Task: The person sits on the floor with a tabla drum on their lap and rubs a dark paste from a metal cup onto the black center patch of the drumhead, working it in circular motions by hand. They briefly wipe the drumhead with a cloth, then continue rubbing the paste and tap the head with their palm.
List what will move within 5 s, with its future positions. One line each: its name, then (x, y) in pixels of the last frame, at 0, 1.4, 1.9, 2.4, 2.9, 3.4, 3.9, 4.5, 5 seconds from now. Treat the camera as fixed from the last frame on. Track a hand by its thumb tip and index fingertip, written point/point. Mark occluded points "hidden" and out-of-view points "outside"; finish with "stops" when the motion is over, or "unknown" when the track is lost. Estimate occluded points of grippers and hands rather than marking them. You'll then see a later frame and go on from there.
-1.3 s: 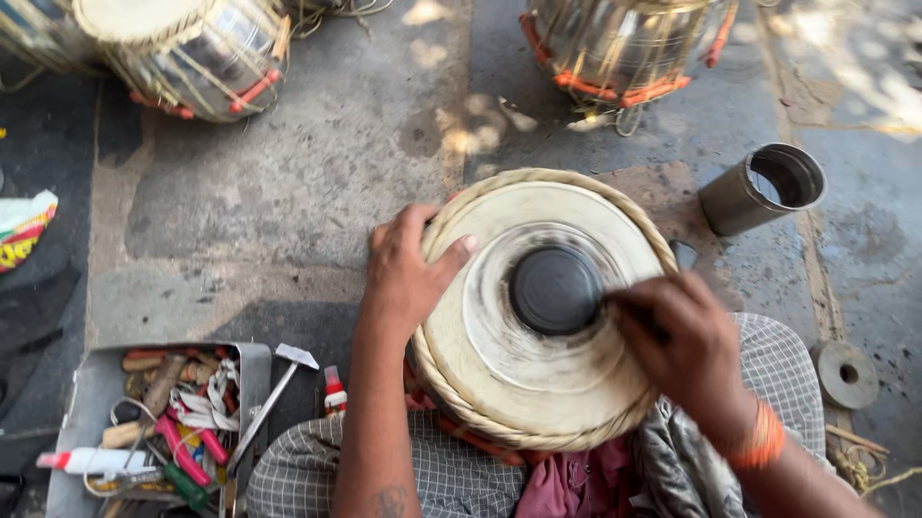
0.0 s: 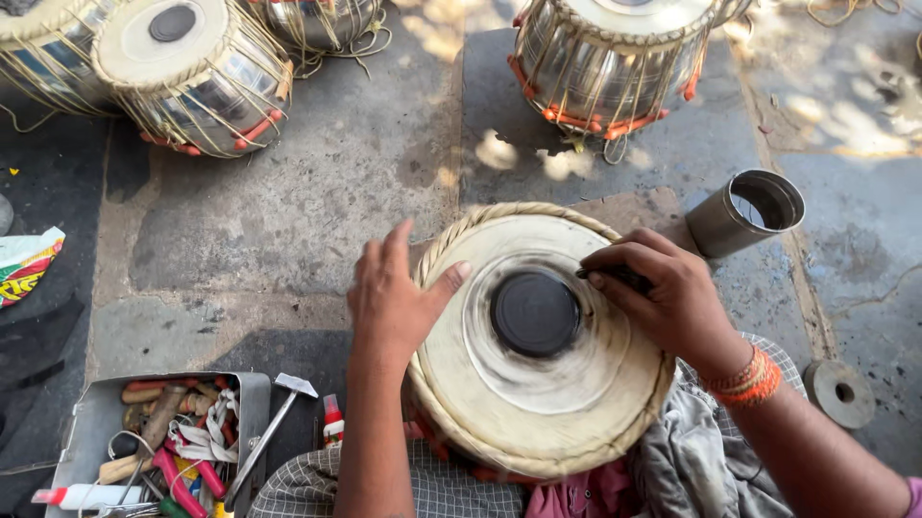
tabla drum with cream head and black center: (542, 340) (527, 335) (526, 329) (533, 330) stops
small dark scraper: (617, 276) (563, 277) (614, 321) (566, 277) (614, 317) (561, 284) (613, 356) (558, 281) (611, 357)
left hand: (467, 269)/(410, 220) (461, 271)/(438, 228) (459, 270)/(424, 241) (464, 269)/(440, 231) (458, 266)/(418, 242) (467, 263)/(441, 226) (459, 253)/(429, 236) (467, 259)/(449, 212) (466, 260)/(438, 220)
right hand: (598, 281)/(594, 264) (545, 278)/(533, 259) (583, 319)/(581, 301) (549, 282)/(537, 262) (587, 316)/(583, 297) (548, 288)/(532, 267) (587, 351)/(585, 333) (546, 288)/(528, 269) (588, 351)/(584, 335)

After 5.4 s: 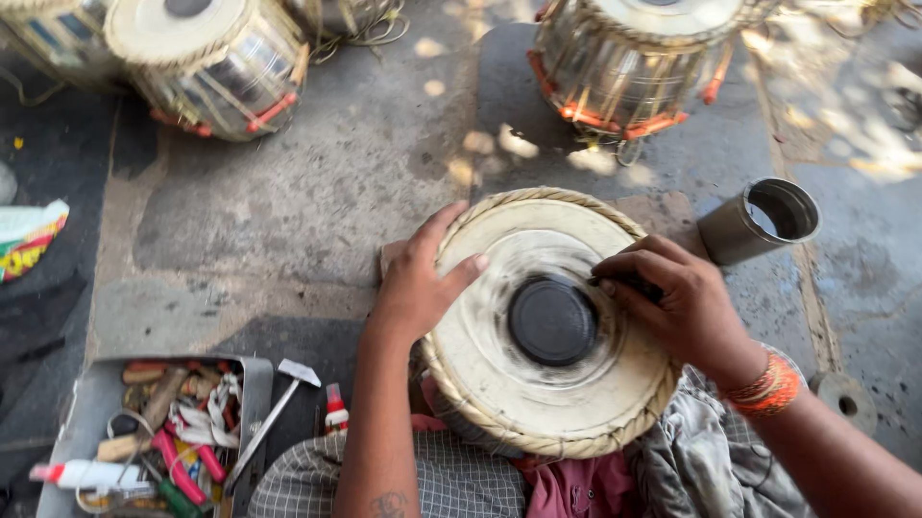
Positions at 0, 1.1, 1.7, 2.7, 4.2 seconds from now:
small dark scraper: (628, 285) (635, 279) (622, 305) (591, 271) (640, 346)
left hand: (486, 258)/(455, 205) (479, 255)/(436, 215) (480, 259)/(449, 211) (478, 248)/(459, 214) (469, 242)/(436, 235)
right hand: (608, 287)/(602, 268) (613, 283)/(611, 264) (606, 308)/(595, 287) (582, 278)/(567, 258) (616, 337)/(613, 320)

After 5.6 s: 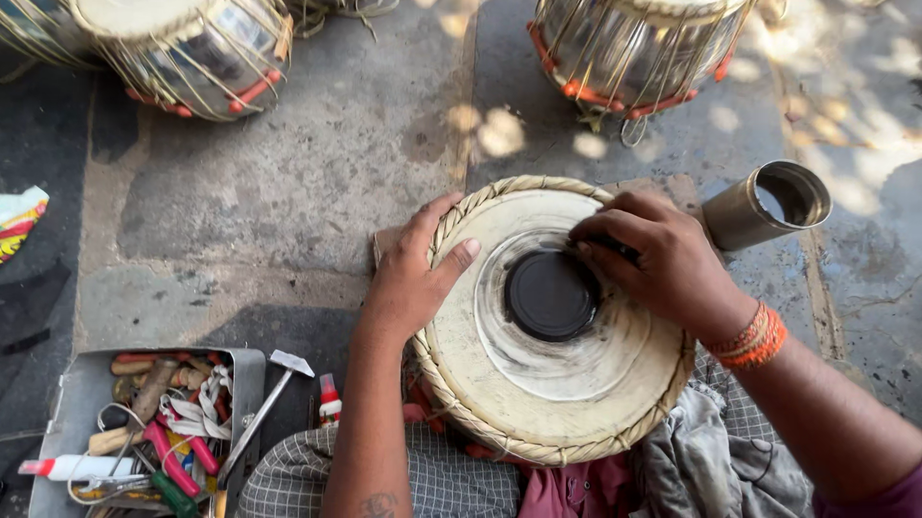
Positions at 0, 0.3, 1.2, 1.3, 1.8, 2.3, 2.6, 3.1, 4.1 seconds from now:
tabla drum with cream head and black center: (552, 319) (552, 318) (556, 318) (557, 320) (559, 318) (536, 320) (530, 321) (553, 327) (545, 322)
small dark scraper: (608, 246) (622, 283) (618, 277) (631, 306) (628, 262) (623, 344) (636, 281) (593, 262) (612, 332)
left hand: (475, 240)/(453, 193) (468, 230)/(452, 199) (486, 246)/(463, 205) (487, 242)/(463, 204) (489, 255)/(466, 197) (473, 243)/(443, 219) (457, 248)/(410, 229) (480, 242)/(457, 208) (452, 224)/(435, 233)
right hand: (587, 254)/(579, 234) (604, 288)/(597, 267) (601, 277)/(594, 261) (610, 308)/(606, 291) (600, 270)/(595, 253) (604, 343)/(601, 326) (623, 287)/(621, 267) (572, 272)/(562, 255) (598, 333)/(591, 313)

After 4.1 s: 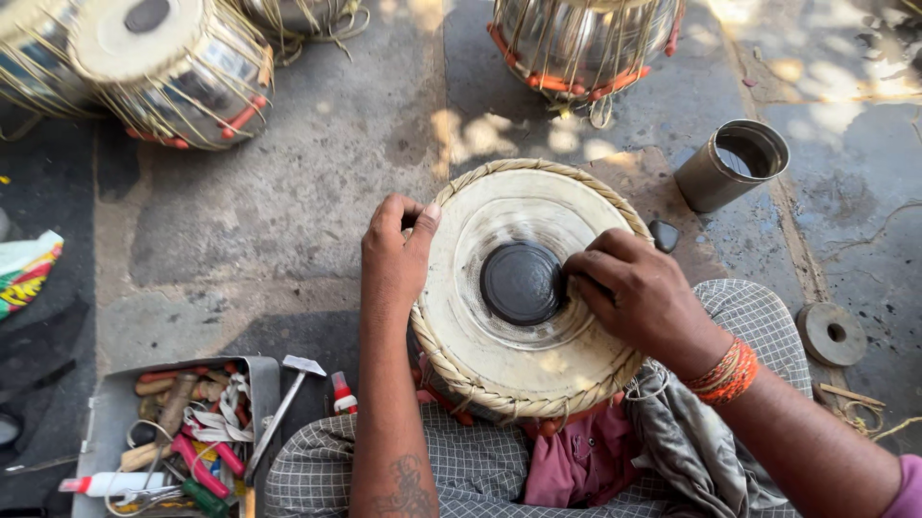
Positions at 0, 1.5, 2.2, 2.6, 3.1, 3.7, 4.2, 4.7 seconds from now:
gray cloth rag: (691, 446) (733, 453) (692, 454) (648, 478) (671, 497) (662, 366) (659, 351) (695, 403)
small dark scraper: (591, 285) (651, 278) stops
left hand: (435, 206)/(421, 218) (576, 506)/(563, 490) (598, 512)/(548, 443) outside/(584, 479) (601, 463)/(616, 456) (444, 204)/(444, 178) (442, 213)/(444, 189) (425, 214)/(426, 192)
right hand: (577, 286)/(568, 268) (904, 436)/(891, 452) (774, 384)/(724, 333) (715, 455)/(668, 406) outside (615, 253)/(561, 218) (600, 279)/(554, 252) (607, 334)/(570, 300)

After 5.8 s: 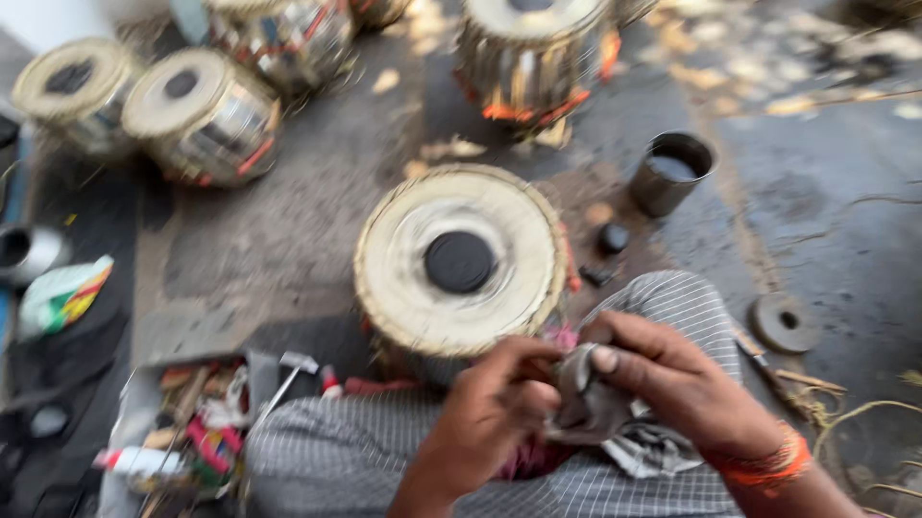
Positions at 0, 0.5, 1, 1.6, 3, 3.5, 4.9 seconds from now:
gray cloth rag: (594, 400) (556, 407) (575, 347) (572, 328) (548, 339) (574, 370) (549, 346)
left hand: (546, 396)/(550, 374) (511, 362)/(514, 377) (444, 307)/(436, 307) (377, 226)/(350, 207) (375, 242)/(373, 224) (550, 338)/(566, 342) (376, 225)/(356, 209)
right hand: (600, 356)/(588, 376) (599, 428)/(584, 419) (575, 306)/(551, 275) (539, 230)/(525, 207) (530, 298)/(512, 282) (605, 340)/(583, 333) (527, 285)/(514, 279)

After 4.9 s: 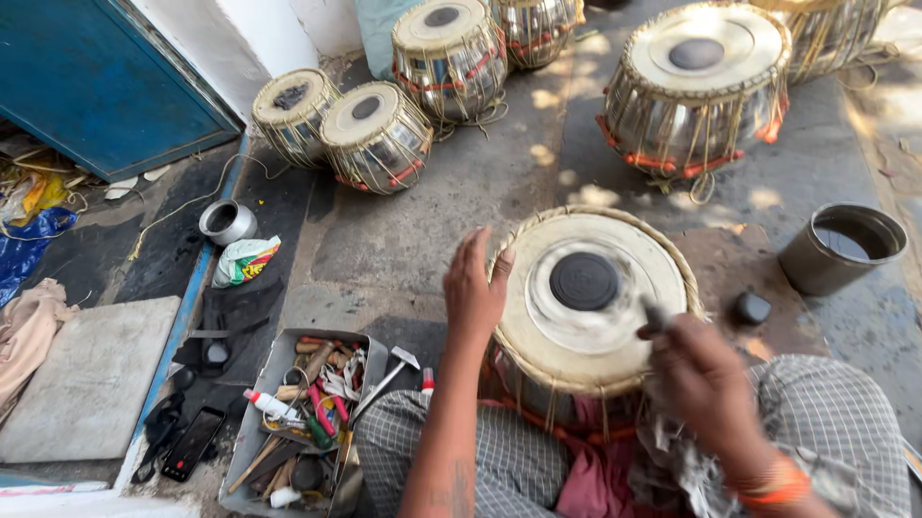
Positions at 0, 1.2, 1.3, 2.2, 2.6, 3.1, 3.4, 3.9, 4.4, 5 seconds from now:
tabla drum with cream head and black center: (592, 302) (586, 317) (584, 314) (583, 316) (586, 316) (593, 306) (593, 306) (593, 306) (591, 309) (593, 322)
gray cloth rag: (670, 410) (693, 337) (695, 340) (729, 371) (667, 383) (700, 392) (665, 419) (684, 430) (644, 418) (680, 363)
left hand: (511, 252)/(494, 235) (520, 247)/(530, 236) (521, 247)/(530, 235) (517, 251)/(520, 237) (506, 253)/(504, 240) (630, 379)/(623, 385) (614, 346)/(608, 353) (601, 358)/(597, 348) (509, 255)/(494, 237) (525, 255)/(529, 241)
right hand: (655, 339)/(641, 331) (614, 284)/(582, 273) (624, 286)/(588, 274) (651, 357)/(626, 324) (639, 352)/(630, 347) (756, 362)/(722, 371) (741, 412)/(697, 383) (834, 427)/(787, 418) (629, 352)/(621, 319) (604, 291)/(567, 271)

